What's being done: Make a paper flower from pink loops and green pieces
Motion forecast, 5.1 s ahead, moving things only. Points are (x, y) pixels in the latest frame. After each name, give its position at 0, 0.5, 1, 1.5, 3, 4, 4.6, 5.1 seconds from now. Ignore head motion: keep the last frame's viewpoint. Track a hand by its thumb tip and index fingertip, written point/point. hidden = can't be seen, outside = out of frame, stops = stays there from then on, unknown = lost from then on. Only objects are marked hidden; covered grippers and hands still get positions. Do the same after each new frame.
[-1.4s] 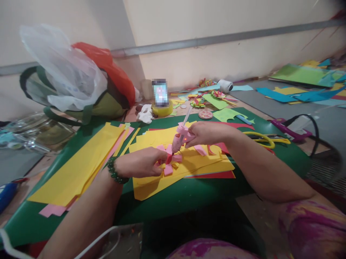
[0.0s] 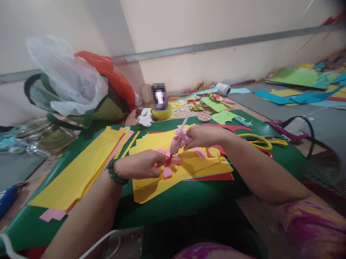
pink hot glue gun: (179, 140) (189, 108) (190, 112) (194, 117) stops
short yellow paper strip: (160, 165) (161, 165) (162, 150) (164, 147) hidden hidden hidden hidden
left hand: (157, 170)/(160, 173) (160, 169)/(161, 170) (162, 155)/(160, 154) (164, 150)/(161, 151) (156, 162)/(171, 159) (157, 163)/(168, 165) (150, 141)/(156, 142) (150, 140)/(155, 139)
right hand: (186, 148)/(191, 147) (184, 117)/(194, 120) (187, 119)/(196, 120) (177, 132)/(186, 134) (174, 153)/(174, 155) (174, 142)/(175, 144) (175, 148)/(168, 144) (173, 145)/(179, 147)

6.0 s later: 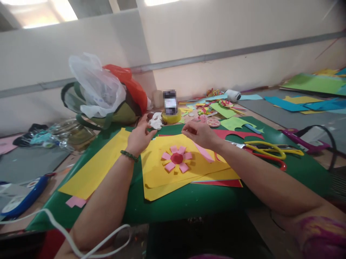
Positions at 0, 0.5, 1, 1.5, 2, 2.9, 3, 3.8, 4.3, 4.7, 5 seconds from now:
pink hot glue gun: (203, 119) (203, 119) (203, 119) (203, 119) (200, 122) (190, 131) (190, 131) (190, 133) (200, 115) (202, 122) (202, 121)
short yellow paper strip: hidden (156, 139) (170, 127) (173, 131) (177, 143) (179, 144) (178, 144) (179, 145) (167, 130) (164, 124) (176, 130)
left hand: (155, 130)/(151, 134) (150, 145)/(153, 144) (171, 135)/(167, 133) (176, 138)/(170, 139) (173, 143)/(175, 142) (168, 145)/(176, 145) (169, 145)/(176, 145) (170, 146)/(176, 145) (166, 131)/(166, 129) (171, 132)/(165, 132) (181, 137)/(175, 138)
right hand: (183, 131)/(184, 133) (182, 135)/(183, 137) (179, 135)/(175, 130) (190, 132)/(187, 134) (197, 129)/(205, 130) (190, 137)/(198, 138) (190, 138)/(200, 139) (192, 139)/(201, 138) (198, 120)/(199, 125) (199, 123)/(206, 129) (177, 139)/(174, 141)

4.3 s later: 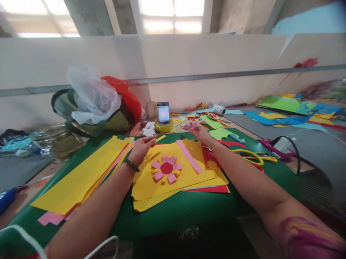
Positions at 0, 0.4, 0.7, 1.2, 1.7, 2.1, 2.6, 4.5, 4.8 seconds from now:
pink hot glue gun: (191, 126) (192, 131) (192, 129) (192, 129) (192, 129) (192, 129) (192, 129) (190, 121) (184, 144)
short yellow paper strip: (161, 138) (157, 133) (168, 138) (170, 142) (172, 143) (173, 144) (167, 139) (159, 171) (158, 171)
left hand: (159, 140)/(159, 137) (164, 141)/(158, 140) (173, 145)/(168, 146) (173, 144)/(170, 145) (175, 146)/(173, 147) (176, 147)/(175, 148) (172, 143)/(169, 145) (158, 178)/(161, 181) (158, 178)/(161, 182)
right hand: (189, 130)/(190, 135) (190, 133)/(196, 138) (169, 147)/(166, 149) (169, 143)/(172, 144) (170, 141)/(174, 141) (171, 141)/(173, 132) (167, 144)/(170, 134) (189, 133)/(192, 133) (185, 154)/(194, 151)

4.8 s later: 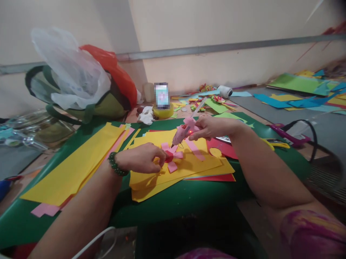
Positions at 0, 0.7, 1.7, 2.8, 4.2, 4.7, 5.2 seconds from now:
pink hot glue gun: (185, 131) (182, 136) (183, 123) (195, 118) stops
short yellow paper strip: (156, 160) (157, 160) (157, 160) (168, 134) hidden (173, 151) (173, 151)
left hand: (157, 168)/(160, 172) (158, 168)/(161, 172) (157, 169)/(160, 172) (171, 137)/(169, 136) (160, 159)/(169, 162) (156, 158)/(166, 157) (155, 135)/(151, 136)
right hand: (186, 142)/(197, 138) (183, 147)/(196, 142) (183, 131)/(190, 132) (168, 133)/(174, 128) (179, 150)/(176, 148) (177, 138)/(175, 141) (174, 145)/(175, 146)

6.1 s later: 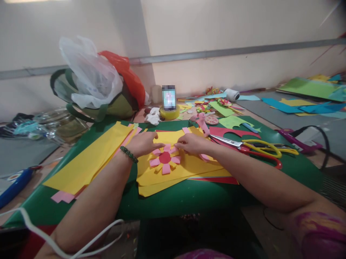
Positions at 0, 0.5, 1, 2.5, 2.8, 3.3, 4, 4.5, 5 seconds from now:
pink hot glue gun: (200, 121) (200, 121) (200, 121) (200, 121) (200, 121) (200, 121) (198, 113) (180, 129) (179, 130)
short yellow paper strip: hidden hidden (159, 140) (174, 129) (175, 132) (175, 130) (165, 140) stops
left hand: (165, 143)/(158, 141) (157, 129)/(153, 132) (153, 143)/(153, 145) (178, 135)/(180, 139) (179, 136)/(179, 144) (176, 133)/(173, 138) (164, 141)/(162, 142) stops
right hand: (175, 144)/(179, 151) (184, 126)/(188, 133) (182, 142)/(183, 143) (174, 134)/(172, 136) (176, 128)/(178, 130) (181, 130)/(181, 127) (200, 123)/(202, 125) (180, 137)/(190, 138) (179, 139)/(189, 140)

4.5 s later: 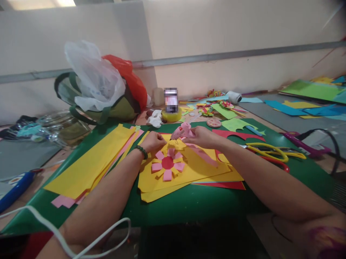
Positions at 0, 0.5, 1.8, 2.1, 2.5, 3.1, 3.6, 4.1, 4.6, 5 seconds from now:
pink hot glue gun: (183, 132) (181, 133) (200, 119) (203, 117) stops
short yellow paper strip: (169, 142) (169, 143) (164, 126) (173, 127) (178, 129) stops
left hand: (166, 144)/(163, 146) (166, 145)/(163, 147) (167, 125)/(162, 125) (177, 129)/(171, 130) (181, 134)/(176, 134) (183, 135)/(178, 135) (182, 134)/(176, 134) (184, 135)/(178, 136) (185, 136)/(179, 137) (182, 134)/(179, 135)
right hand: (182, 140)/(193, 141) (182, 142)/(192, 143) (193, 131)/(195, 131) (176, 139)/(171, 141) (176, 130)/(180, 134) (176, 130)/(183, 133) (173, 136)/(183, 130) (175, 133)/(184, 129) (176, 132)/(185, 127) (176, 132)/(184, 125)

